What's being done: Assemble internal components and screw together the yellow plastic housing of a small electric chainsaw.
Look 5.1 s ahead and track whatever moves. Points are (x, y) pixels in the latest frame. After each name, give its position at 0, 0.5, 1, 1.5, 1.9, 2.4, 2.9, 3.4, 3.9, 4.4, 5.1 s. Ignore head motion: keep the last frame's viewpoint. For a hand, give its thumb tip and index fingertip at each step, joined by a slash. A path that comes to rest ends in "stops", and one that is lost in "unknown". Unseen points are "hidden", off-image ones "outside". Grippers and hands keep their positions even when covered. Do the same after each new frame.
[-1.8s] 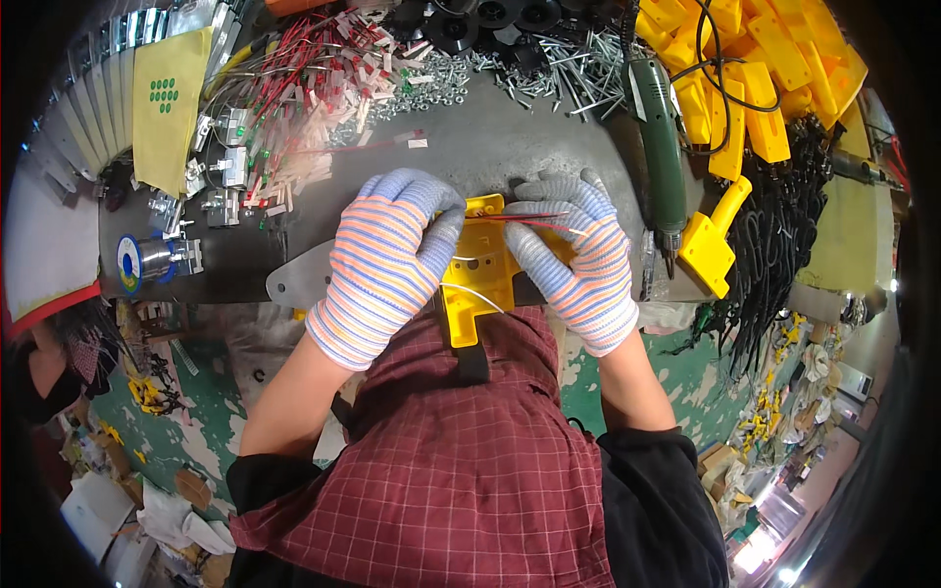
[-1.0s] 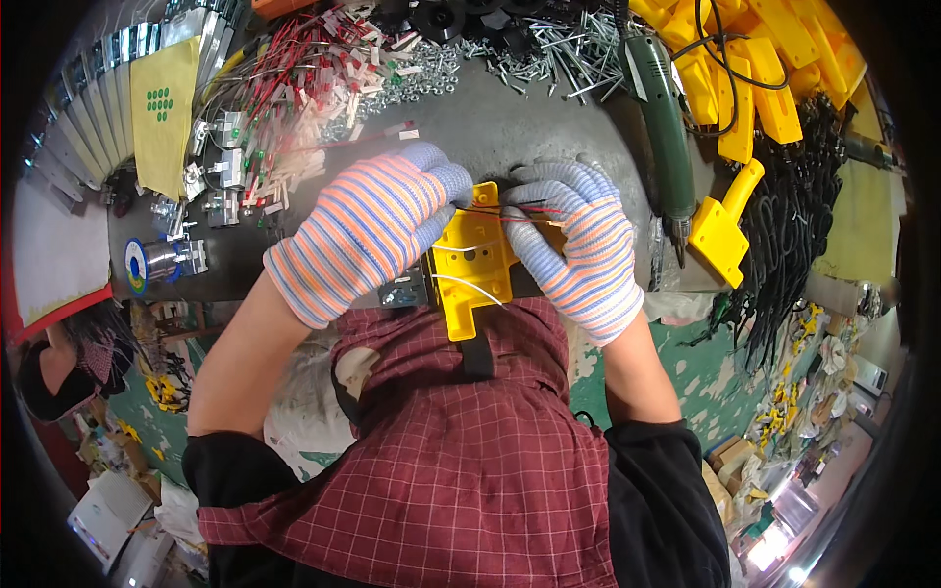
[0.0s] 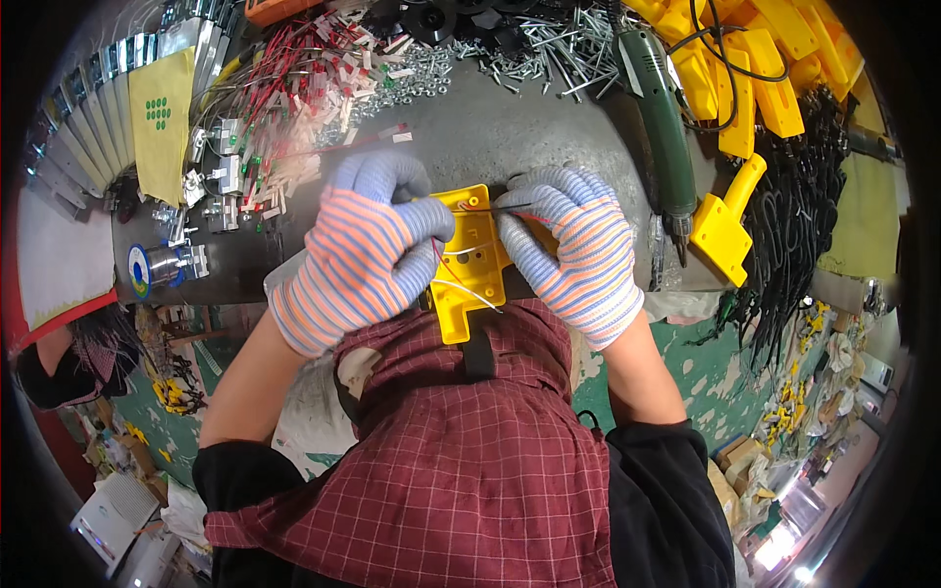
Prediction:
thin red and black wire pair: (479, 210) (494, 197) (471, 190) (477, 170) (465, 196) (476, 190) (476, 189) (475, 197) (483, 200) (491, 203) (483, 202)
left hand: (428, 237)/(434, 220) (454, 221)/(449, 208) (428, 260)/(418, 245) (453, 259)/(448, 244) (418, 232)/(413, 221) (421, 227)/(414, 217) (420, 229)/(416, 217) (435, 228)/(429, 216) (449, 247)/(450, 224) (461, 251)/(461, 225) (469, 257)/(463, 241)
right hand: (507, 226)/(513, 205) (518, 206)/(530, 190) (457, 249)/(444, 220) (474, 208)/(470, 195) (455, 238)/(455, 228) (442, 250)/(447, 239) (441, 252)/(445, 238) (459, 253)/(457, 233) (498, 250)/(487, 235) (508, 257)/(501, 226) (516, 261)/(498, 228)

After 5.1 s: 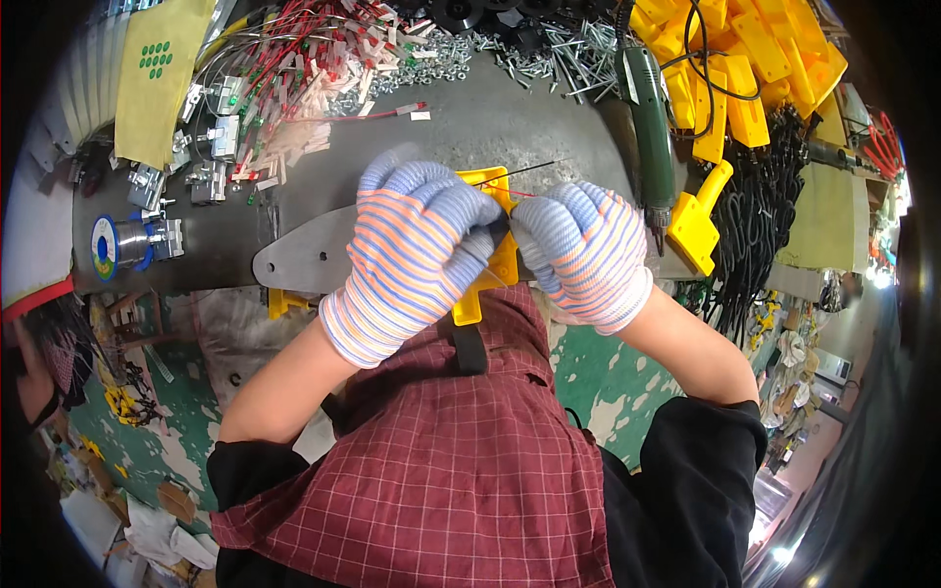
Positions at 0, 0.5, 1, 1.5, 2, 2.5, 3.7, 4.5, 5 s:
yellow housing half with metal blade: (496, 257) (496, 257) (480, 216) (494, 242) (504, 250) (504, 250) (489, 248) (465, 226) (430, 214)
thin red and black wire pair: (503, 182) (502, 178) (502, 187) (503, 181) (504, 175) (501, 177) (495, 176) (443, 165) (443, 165)
small white insulating sleeve: hidden hidden hidden hidden (542, 220) (537, 220) (490, 218) hidden hidden
left hand: (487, 235)/(486, 217) (483, 234)/(485, 214) (502, 259)/(498, 232) (501, 237)/(494, 215) (488, 234)/(485, 221) (488, 235)/(484, 222) (464, 235)/(464, 219) (421, 301)/(386, 206) (385, 281)/(350, 190)
right hand: (528, 241)/(517, 207) (526, 245)/(524, 210) (489, 59)/(493, 59) (433, 41)/(437, 28) (552, 238)/(547, 220) (536, 231)/(543, 213) (520, 234)/(508, 205) (745, 204)/(750, 199) (746, 228)/(767, 218)

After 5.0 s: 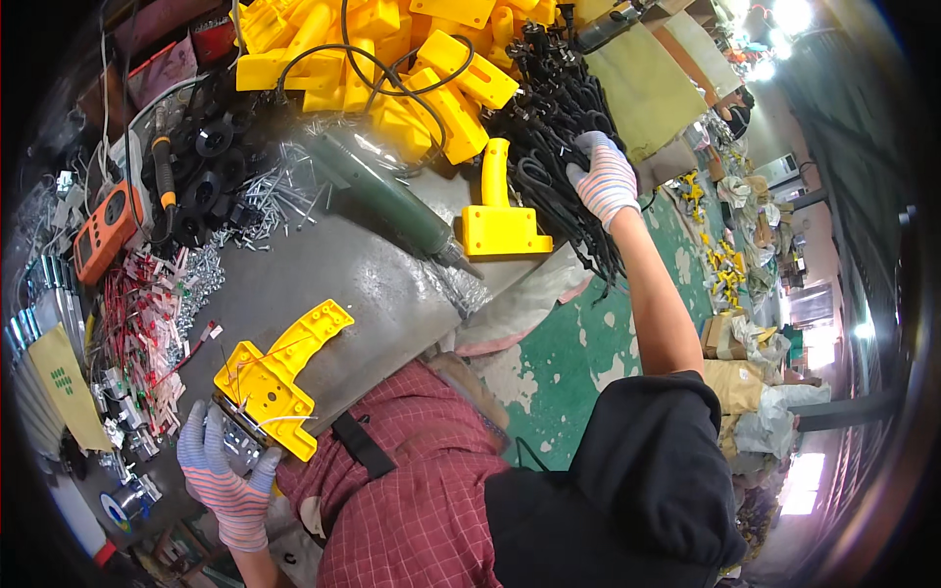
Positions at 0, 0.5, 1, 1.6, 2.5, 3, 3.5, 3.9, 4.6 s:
bundled black power cord: hidden (600, 167) (669, 127) (382, 305) (346, 328) (343, 329) (337, 328) (327, 339) (363, 297)
left hand: (278, 453)/(212, 411) (280, 452)/(211, 411) (450, 555)/(452, 507) (334, 445)/(371, 441) (264, 451)/(271, 423) (275, 437)/(276, 431) (296, 442)/(270, 420) (288, 446)/(280, 436) (180, 420)/(169, 418)
right hand: (570, 170)/(585, 142) (576, 176)/(590, 145) (704, 114)/(682, 67) (410, 309)/(406, 248) (313, 428)/(313, 434) (310, 442)/(309, 428) (302, 429)/(304, 428) (306, 433)/(305, 419) (339, 403)/(338, 396)

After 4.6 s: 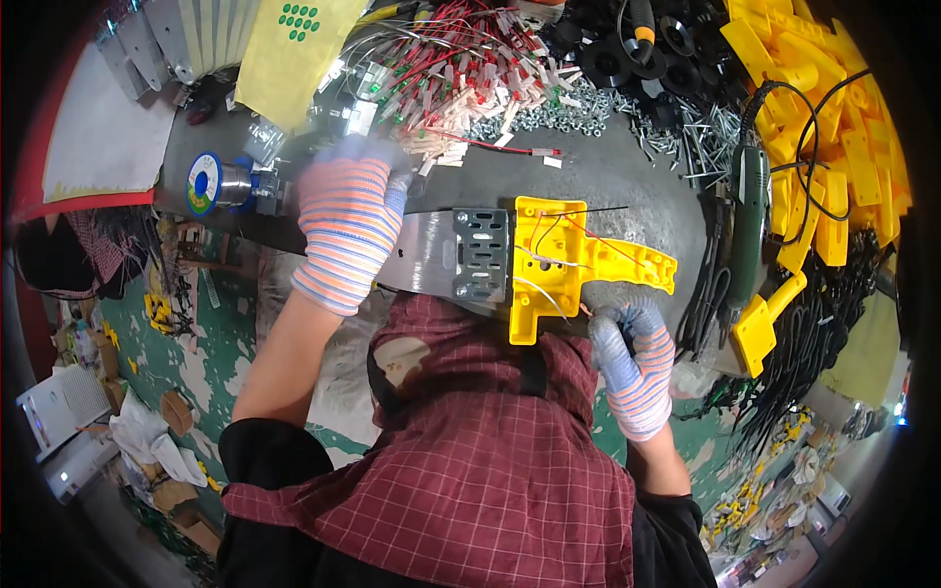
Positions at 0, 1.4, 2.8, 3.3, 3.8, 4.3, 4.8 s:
bundled black power cord: (707, 294) (714, 306) (713, 307) (710, 304) (712, 309) stops
small white insulating sleeve: hidden (560, 324) (553, 314) (568, 321) (588, 334) (598, 338) (586, 323)
left hand: (399, 175)/(389, 162) (539, 332)/(545, 328) (536, 322)/(532, 317) (537, 326)/(543, 326) (558, 344)/(570, 304) (577, 334)/(578, 321) (569, 345)/(568, 317)
right hand: (593, 330)/(598, 324) (583, 341)/(590, 328) (580, 334)/(589, 322) (586, 336)/(586, 311) (612, 344)/(623, 314) (595, 360)/(590, 347) (586, 344)/(588, 334)

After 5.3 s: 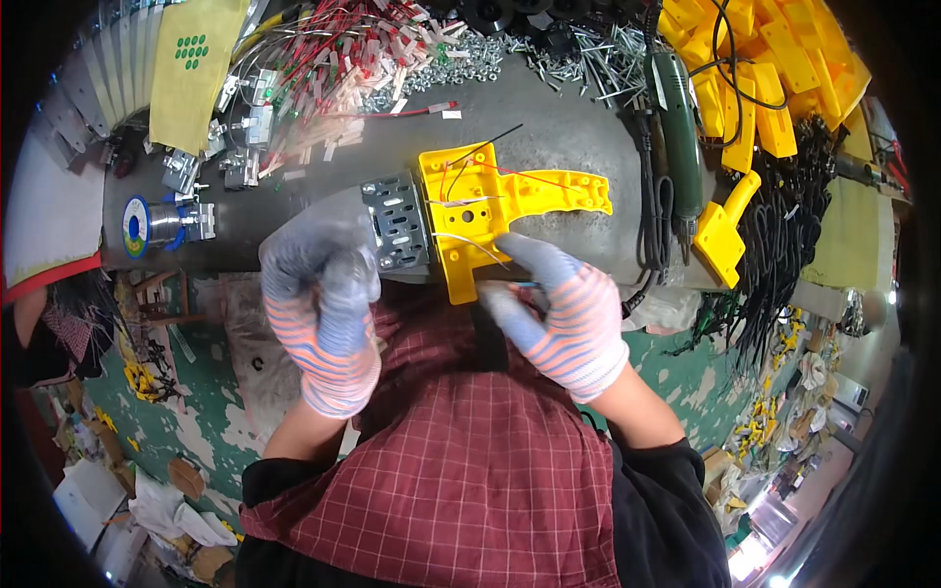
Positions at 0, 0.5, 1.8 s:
left hand: (338, 262)/(327, 236) (478, 269)/(488, 240) (467, 232)/(468, 201)
right hand: (501, 283)/(511, 261) (513, 270)/(520, 250) (482, 211)/(504, 209)

